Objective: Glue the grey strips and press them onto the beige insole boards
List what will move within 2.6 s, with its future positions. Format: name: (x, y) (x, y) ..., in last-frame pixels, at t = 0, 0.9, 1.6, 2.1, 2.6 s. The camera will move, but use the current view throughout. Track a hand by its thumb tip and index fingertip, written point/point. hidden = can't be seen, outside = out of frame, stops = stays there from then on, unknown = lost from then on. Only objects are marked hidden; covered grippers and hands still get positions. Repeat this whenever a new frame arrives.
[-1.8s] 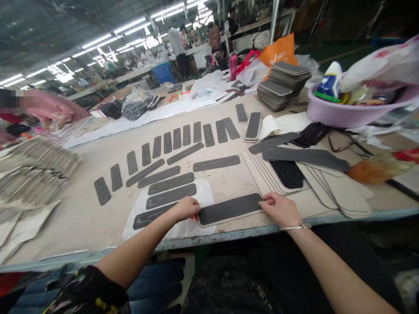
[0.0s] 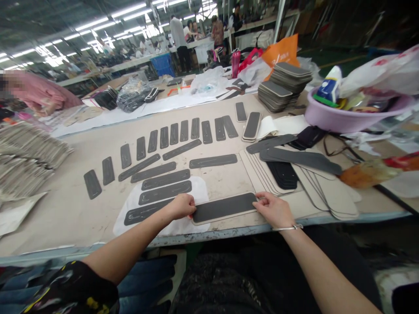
left hand: (192, 210)/(192, 215) (194, 209)/(192, 213) (194, 209)/(192, 212) (190, 208)/(186, 207) (241, 226)/(230, 203)
right hand: (255, 203)/(255, 197) (256, 203)/(258, 198) (218, 233)/(218, 206) (235, 218)/(240, 197) (238, 217)/(239, 199)

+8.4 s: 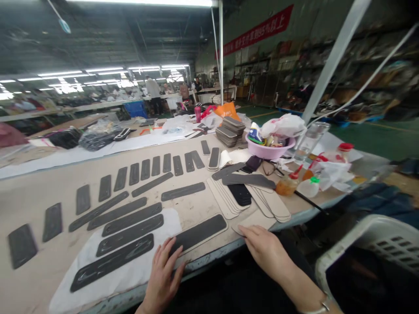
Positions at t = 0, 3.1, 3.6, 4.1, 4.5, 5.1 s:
grey strip: (22, 245) outside (92, 248) (183, 247) (194, 233) (200, 233)
beige insole board: (249, 223) hidden (188, 234) stops
left hand: (180, 264)/(182, 249) outside unknown

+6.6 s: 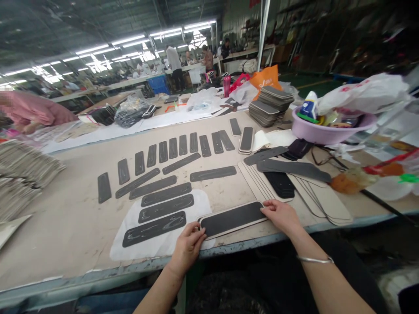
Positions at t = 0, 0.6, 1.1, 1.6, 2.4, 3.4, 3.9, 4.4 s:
beige insole board: (328, 201) (328, 201) (328, 201) (328, 201) (328, 201) (328, 197) (316, 196) (238, 221)
left hand: (203, 235)/(207, 231) (204, 236)/(207, 232) (204, 236)/(209, 233) (205, 237)/(209, 233) (234, 237)/(232, 216) (222, 247)/(216, 221) (222, 247)/(215, 221) (201, 245)/(198, 223)
right hand: (264, 209)/(263, 206) (265, 209)/(263, 205) (266, 208)/(264, 205) (214, 239)/(214, 214) (242, 218)/(245, 199) (324, 208)/(339, 204) (320, 201)/(324, 206) (222, 232)/(223, 237)

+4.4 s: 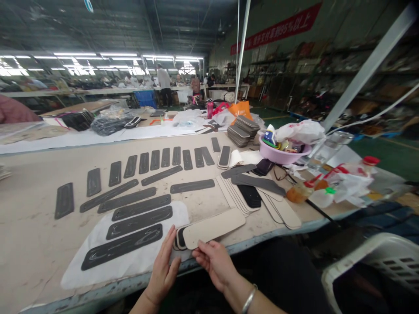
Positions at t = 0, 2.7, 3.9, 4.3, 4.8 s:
grey strip: (64, 200) (47, 202) (200, 240) (201, 230) (203, 230)
left hand: (177, 255)/(176, 232) (47, 215)/(46, 217) (171, 243)/(168, 245) (172, 236)/(169, 242) (174, 234)/(173, 239)
right hand: (198, 239)/(199, 245) (229, 227)/(229, 214) (234, 220)/(229, 220) (231, 210)/(231, 209) (229, 211)/(230, 212)

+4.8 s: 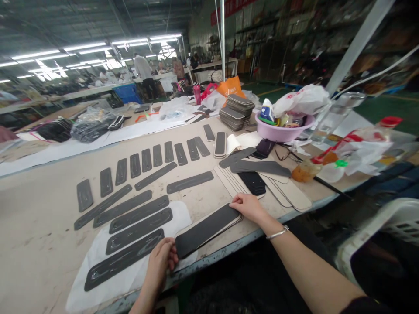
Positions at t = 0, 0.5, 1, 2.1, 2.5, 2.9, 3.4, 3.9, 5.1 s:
grey strip: (207, 229) (209, 227) (208, 227) (210, 227) (209, 227) (208, 228) (207, 227) (209, 228) (217, 222)
left hand: (176, 240)/(176, 244) (176, 239)/(176, 246) (176, 238)/(176, 244) (176, 239)/(175, 239) (174, 244)/(174, 239) (176, 242)/(174, 239) (176, 242)/(175, 238) (176, 244)/(174, 239) (208, 241)/(201, 221)
right hand: (232, 205)/(234, 205) (231, 205)/(234, 206) (232, 206)/(233, 205) (232, 207)/(233, 205) (232, 207)/(233, 204) (233, 206)/(232, 203) (233, 206)/(232, 201) (175, 270)/(174, 236) (224, 230)/(229, 206)

